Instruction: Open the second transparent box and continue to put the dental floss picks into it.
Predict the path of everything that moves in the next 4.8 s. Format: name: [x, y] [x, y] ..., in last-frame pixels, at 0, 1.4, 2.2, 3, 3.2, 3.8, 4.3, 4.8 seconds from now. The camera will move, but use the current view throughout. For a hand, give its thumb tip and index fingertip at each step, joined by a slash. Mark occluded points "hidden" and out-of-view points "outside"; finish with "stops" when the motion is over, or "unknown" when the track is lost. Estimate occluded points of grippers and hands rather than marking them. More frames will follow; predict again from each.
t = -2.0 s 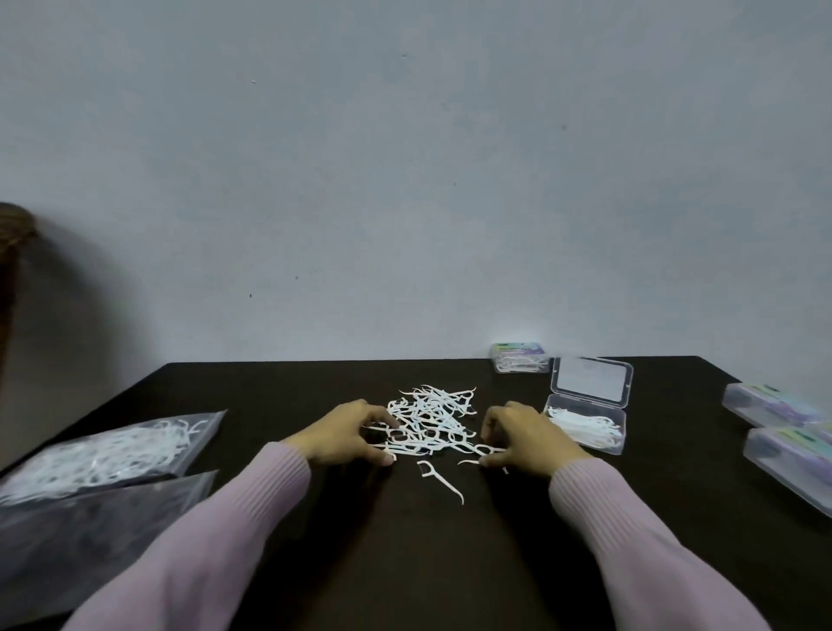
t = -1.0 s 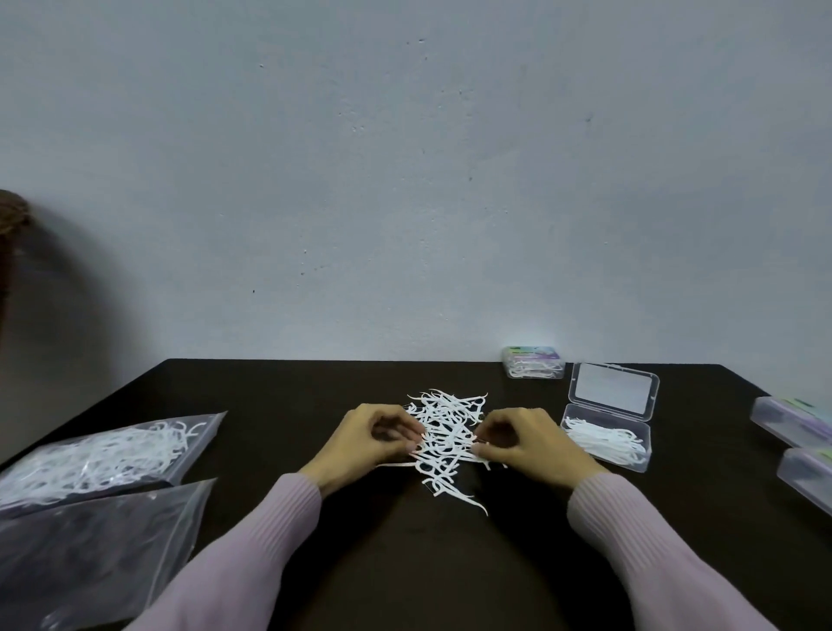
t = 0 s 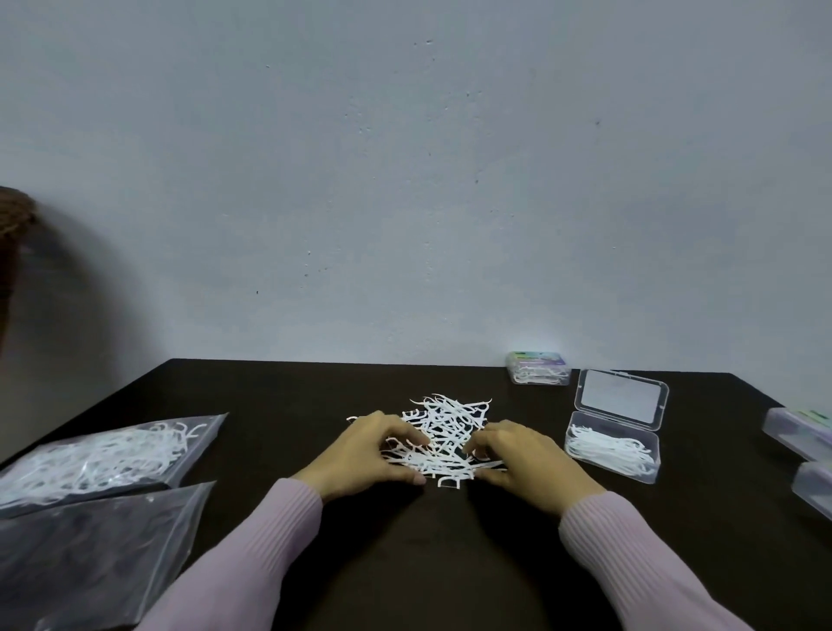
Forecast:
small bunch of white floss picks: [445, 463] [531, 404] [613, 403] [628, 427] [620, 433] [612, 442] hidden hidden
left hand: [426, 474]/[432, 439] [453, 415]/[454, 405] [600, 405]/[606, 394] [595, 425]/[614, 409] [589, 409]/[606, 395] [596, 420]/[601, 412] [591, 416]/[603, 410] [586, 410]/[591, 411]
right hand: [467, 459]/[456, 438] [543, 416]/[534, 406] [626, 417]/[618, 402] [648, 426]/[642, 419] [639, 433]/[633, 423] [628, 426]/[624, 424] [636, 433]/[624, 418] [636, 425]/[619, 423]

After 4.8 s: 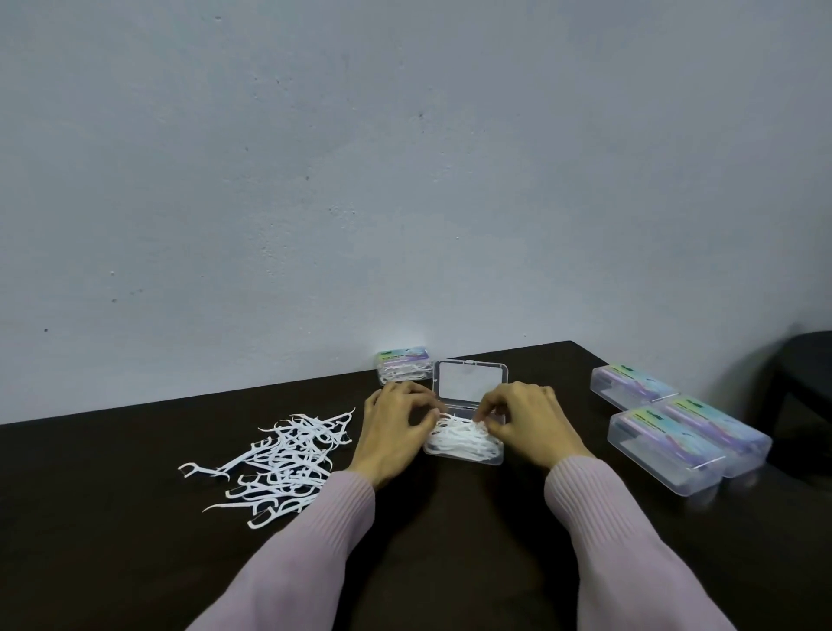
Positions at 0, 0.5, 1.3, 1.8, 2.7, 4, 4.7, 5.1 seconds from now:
small bunch of white floss picks: hidden hidden hidden [279, 494] [305, 480] [453, 419] [472, 426] hidden
left hand: [439, 404]/[446, 403] [439, 412]/[463, 407] [352, 441]/[375, 432] [250, 520]/[257, 471] [280, 495]/[275, 483] [432, 424]/[432, 416] [453, 412]/[460, 405] [430, 413]/[455, 401]
right hand: [483, 410]/[469, 411] [481, 414]/[472, 412] [407, 438]/[390, 440] [304, 489]/[305, 471] [321, 465]/[322, 455] [479, 408]/[471, 400] [500, 415]/[492, 412] [491, 407]/[483, 405]

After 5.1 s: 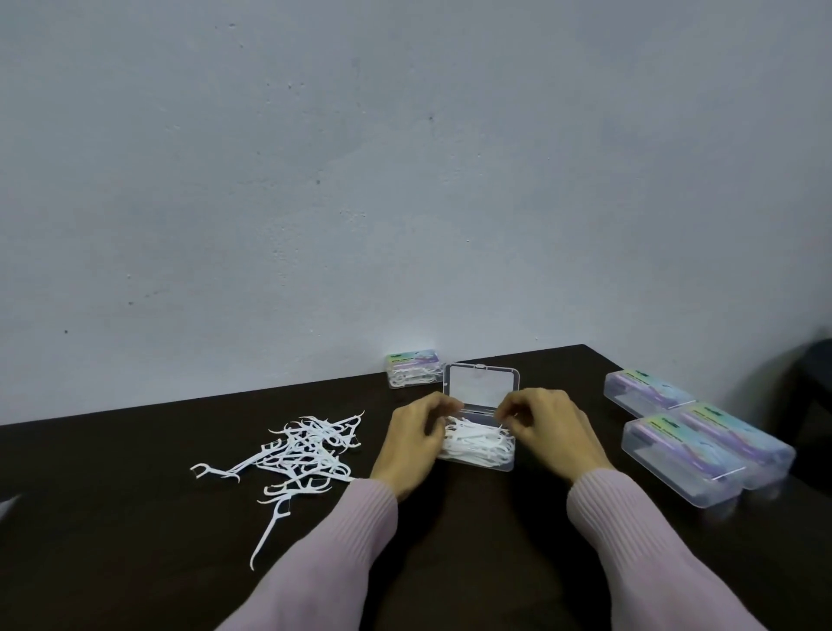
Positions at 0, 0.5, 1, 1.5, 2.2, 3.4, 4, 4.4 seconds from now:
small bunch of white floss picks: hidden hidden hidden hidden hidden [303, 460] [301, 443] [305, 430]
left hand: [438, 418]/[463, 406] [441, 423]/[460, 424] [449, 422]/[467, 419] [449, 421]/[466, 425] [412, 421]/[430, 409] [280, 482]/[282, 443] [255, 447]/[266, 435] [252, 430]/[255, 416]
right hand: [501, 413]/[493, 410] [495, 423]/[484, 423] [487, 418]/[477, 409] [490, 417]/[483, 416] [476, 415]/[464, 404] [327, 454]/[321, 435] [326, 431]/[333, 427] [353, 427]/[352, 424]

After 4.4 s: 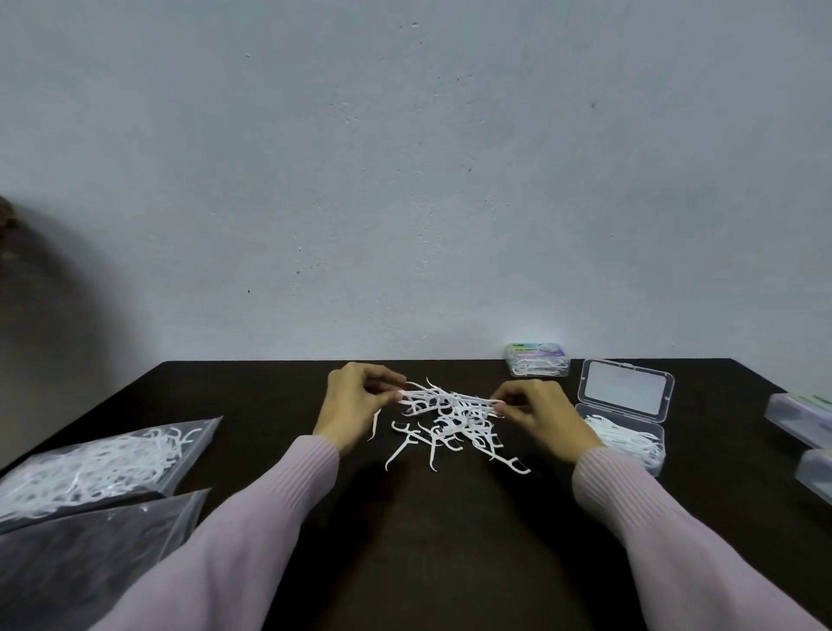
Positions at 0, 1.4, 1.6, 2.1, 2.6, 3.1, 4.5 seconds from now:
small bunch of white floss picks: [447, 401] [611, 390] [613, 399] [628, 422] [617, 424] [620, 431] hidden
left hand: [403, 393]/[406, 382] [585, 389]/[586, 373] [591, 396]/[595, 382] [604, 414]/[615, 405] [591, 415]/[604, 405] [599, 417]/[611, 413] [601, 418]/[600, 411]
right hand: [490, 405]/[487, 403] [635, 415]/[631, 405] [632, 417]/[623, 406] [665, 431]/[663, 423] [645, 425]/[645, 422] [638, 421]/[630, 415] [634, 430]/[628, 426]

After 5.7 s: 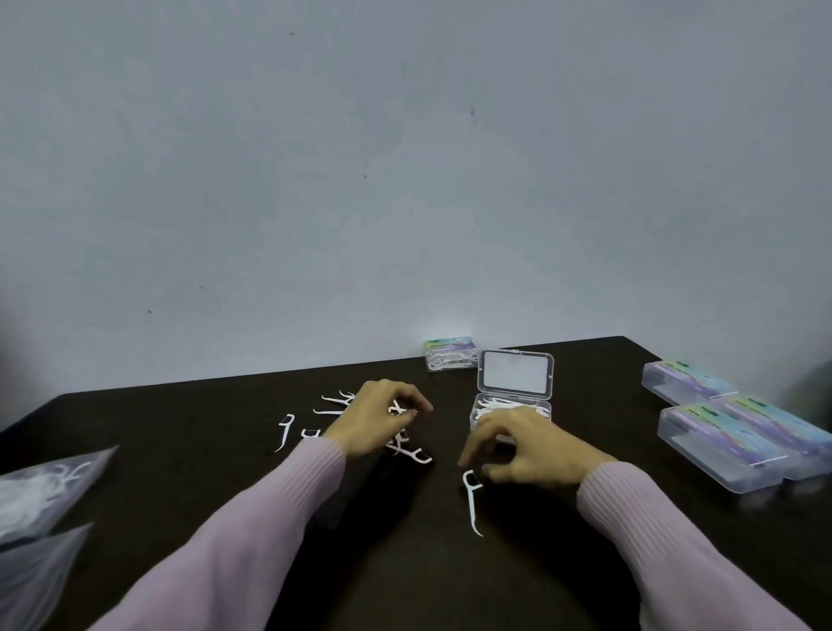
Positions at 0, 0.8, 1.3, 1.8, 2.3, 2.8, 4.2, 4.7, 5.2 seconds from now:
pile of white floss picks: [351, 412] [349, 421] [347, 422] [346, 420] [366, 420] stops
small bunch of white floss picks: hidden hidden hidden [360, 434] [368, 432] [424, 393] [515, 410] [506, 409] hidden
left hand: [413, 408]/[433, 406] [348, 448]/[323, 423] [349, 442]/[342, 417] [350, 444]/[341, 425] [347, 421]/[342, 425] [389, 397]/[394, 390] [518, 416]/[517, 400] [514, 415]/[489, 376] [529, 408]/[482, 329]
right hand: [475, 466]/[453, 461] [377, 439]/[372, 401] [383, 428]/[367, 415] [375, 431]/[366, 414] [387, 427]/[382, 427] [465, 399]/[458, 393] [539, 408]/[538, 399] [523, 411]/[523, 406] [514, 411]/[516, 400]

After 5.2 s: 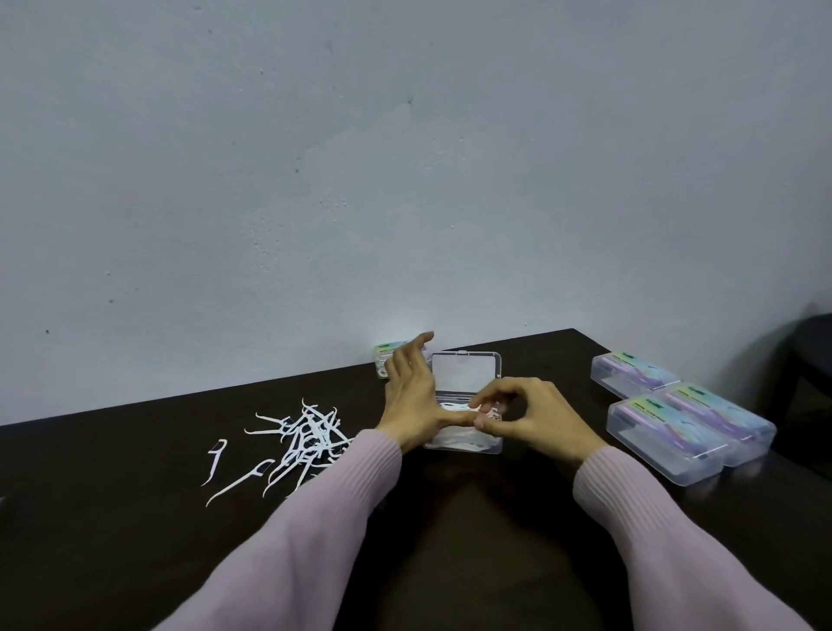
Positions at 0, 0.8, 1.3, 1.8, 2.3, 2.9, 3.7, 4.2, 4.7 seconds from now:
transparent hinged floss pick box: [465, 419] [465, 419] [467, 420] [466, 421] [462, 423] [457, 415] [456, 409] [414, 380] [425, 373]
left hand: [484, 412]/[433, 331] [458, 445]/[420, 347] [436, 425]/[435, 416] [470, 380]/[465, 366] [451, 376]/[454, 369] [432, 406]/[437, 401] [454, 415]/[448, 390] [396, 389]/[404, 367] [429, 372]/[438, 352]
right hand: [468, 418]/[469, 406] [489, 396]/[490, 393] [486, 402]/[492, 379] [491, 386]/[488, 382] [469, 422]/[481, 371] [475, 421]/[477, 398] [464, 408]/[467, 395] [425, 377]/[433, 362] [506, 366]/[520, 339]

